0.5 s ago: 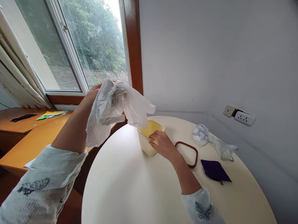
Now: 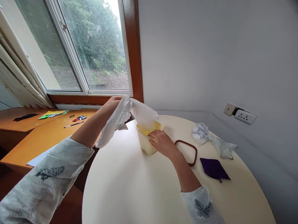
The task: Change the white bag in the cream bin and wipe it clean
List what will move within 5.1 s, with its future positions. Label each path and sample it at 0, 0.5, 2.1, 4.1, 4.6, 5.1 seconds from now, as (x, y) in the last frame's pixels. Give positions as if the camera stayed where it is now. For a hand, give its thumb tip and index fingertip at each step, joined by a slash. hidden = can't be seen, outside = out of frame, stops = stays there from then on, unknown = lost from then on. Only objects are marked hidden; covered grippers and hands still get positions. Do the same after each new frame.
white plastic bag: (122, 115) (125, 123) (141, 123) (154, 113) (140, 119) (143, 123)
cream plastic bin: (149, 138) (149, 139) (151, 141) (142, 142) stops
right hand: (152, 140)/(148, 137) (152, 138)/(149, 138) (152, 130)/(160, 116) unknown

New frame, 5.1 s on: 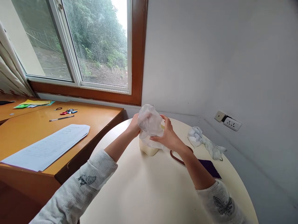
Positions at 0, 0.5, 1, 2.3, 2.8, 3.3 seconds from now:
white plastic bag: (151, 123) (154, 125) (153, 138) (153, 153) (151, 156) (148, 171)
left hand: (152, 115)/(152, 117) (131, 123)/(132, 127) (123, 145)/(122, 139) (150, 135)/(152, 134) (151, 128)/(150, 132) (139, 141)/(137, 142)
right hand: (152, 136)/(160, 115) (180, 129)/(180, 128) unknown

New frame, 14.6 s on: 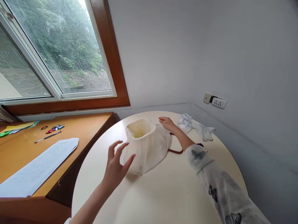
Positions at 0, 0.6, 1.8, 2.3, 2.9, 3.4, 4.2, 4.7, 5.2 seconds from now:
white plastic bag: (145, 147) (144, 146) hidden (145, 148) (139, 150) stops
brown bin rim ring: (175, 144) (175, 144) (175, 144) (175, 144) (174, 144) (173, 143) (148, 107) (140, 117) (137, 119)
left hand: (132, 155)/(130, 145) (129, 142)/(128, 139) (127, 145)/(129, 139) (127, 145)/(130, 137) (120, 127)/(119, 126) (121, 120)/(120, 122) (121, 121)/(118, 124) stops
right hand: (160, 121)/(158, 119) (162, 132)/(162, 131) unknown

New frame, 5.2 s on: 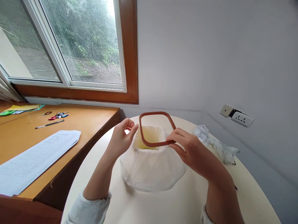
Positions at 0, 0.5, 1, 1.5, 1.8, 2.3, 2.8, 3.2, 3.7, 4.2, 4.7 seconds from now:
brown bin rim ring: (158, 129) (155, 131) (154, 134) (148, 138) (147, 139) (147, 136) (145, 133) (143, 132) (142, 132) (145, 128) (150, 128)
left hand: (139, 125)/(134, 131) (137, 125)/(135, 126) (133, 121)/(132, 127) (128, 122)/(126, 125) (128, 120)/(126, 125) (126, 118)/(126, 124) (121, 117)/(122, 121) (118, 116)/(118, 121) (115, 116)/(114, 120) (121, 118)/(119, 120) (123, 119)/(119, 120)
right hand: (172, 144)/(166, 146) (171, 145)/(165, 148) (170, 148)/(164, 150) (167, 151)/(161, 156) (166, 153)/(160, 158) (164, 150)/(162, 152) (163, 149)/(161, 150) (163, 147)/(159, 147) (162, 147)/(158, 147) (162, 145)/(159, 145) (159, 143)/(162, 146)

